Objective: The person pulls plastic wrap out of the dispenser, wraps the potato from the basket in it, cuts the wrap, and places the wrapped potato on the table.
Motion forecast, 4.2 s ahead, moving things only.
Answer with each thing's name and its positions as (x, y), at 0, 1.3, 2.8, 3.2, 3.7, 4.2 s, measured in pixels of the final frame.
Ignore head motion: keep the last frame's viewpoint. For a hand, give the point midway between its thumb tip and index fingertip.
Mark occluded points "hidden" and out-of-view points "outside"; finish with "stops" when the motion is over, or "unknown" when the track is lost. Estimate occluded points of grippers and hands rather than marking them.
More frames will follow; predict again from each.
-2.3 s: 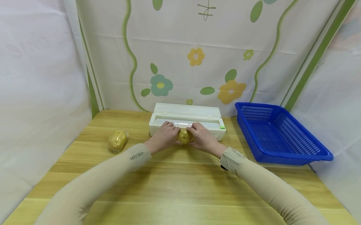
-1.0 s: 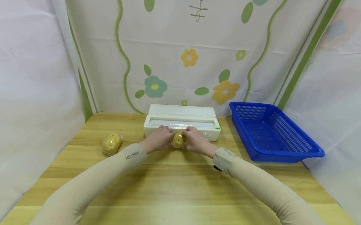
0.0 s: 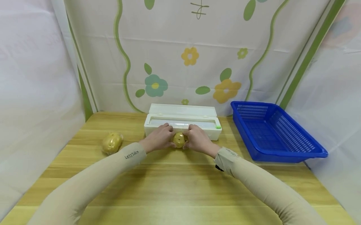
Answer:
yellow potato: (179, 139) (183, 141) (190, 140) (188, 146) stops
clear plastic wrap sheet: (180, 132) (190, 137) (196, 138) (199, 140) stops
left hand: (174, 142) (177, 141) (187, 139) (200, 132) (213, 127) (218, 129)
right hand: (183, 144) (208, 127) (217, 129) stops

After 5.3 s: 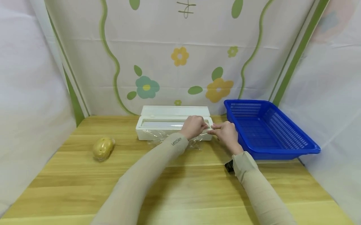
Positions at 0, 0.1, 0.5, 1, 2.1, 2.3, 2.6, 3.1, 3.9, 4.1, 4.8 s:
clear plastic wrap sheet: (190, 143) (190, 143) (190, 143) (190, 143) (190, 143) (190, 143) (190, 143) (190, 143) (173, 155) (174, 154) (176, 154)
green slide cutter: (207, 128) (207, 127) hidden hidden hidden hidden hidden (138, 126) stops
left hand: (208, 128) (207, 128) (199, 128) (181, 128) (137, 128) (137, 129) (148, 126) (161, 149) (156, 155) (156, 159) (154, 160)
right hand: (209, 129) (209, 129) (210, 129) (210, 130) (210, 129) (210, 129) (210, 130) (212, 134) (202, 152) (203, 151) (209, 149)

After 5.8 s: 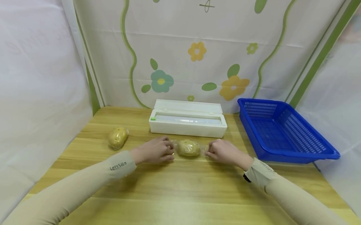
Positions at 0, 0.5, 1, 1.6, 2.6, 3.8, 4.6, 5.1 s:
clear plastic wrap sheet: (190, 148) (189, 149) (189, 148) (189, 148) (195, 158) (186, 158) (187, 150) (188, 145)
left hand: (173, 158) (171, 148) (185, 148) (186, 149) (183, 147) (178, 175) (182, 165) (189, 152)
right hand: (209, 158) (207, 157) (196, 143) (193, 144) (192, 147) (194, 176) (192, 159) (192, 144)

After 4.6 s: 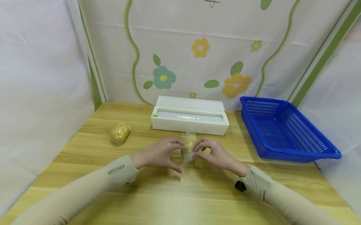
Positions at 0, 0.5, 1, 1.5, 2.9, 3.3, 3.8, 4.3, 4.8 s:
left hand: (184, 162) (192, 149) (191, 139) (190, 142) (188, 149) (188, 147) (188, 143) (184, 142) (184, 142)
right hand: (194, 156) (195, 141) (193, 141) (191, 144) (192, 149) (191, 145) (192, 145) (191, 144) (193, 146)

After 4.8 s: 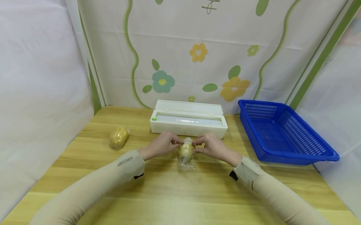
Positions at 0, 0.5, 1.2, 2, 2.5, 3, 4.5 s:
left hand: (183, 145) (183, 146) (180, 164) (185, 163) (185, 157) (185, 154) (187, 152)
right hand: (192, 150) (193, 150) (197, 163) (197, 169) (196, 161) (194, 154) (189, 154)

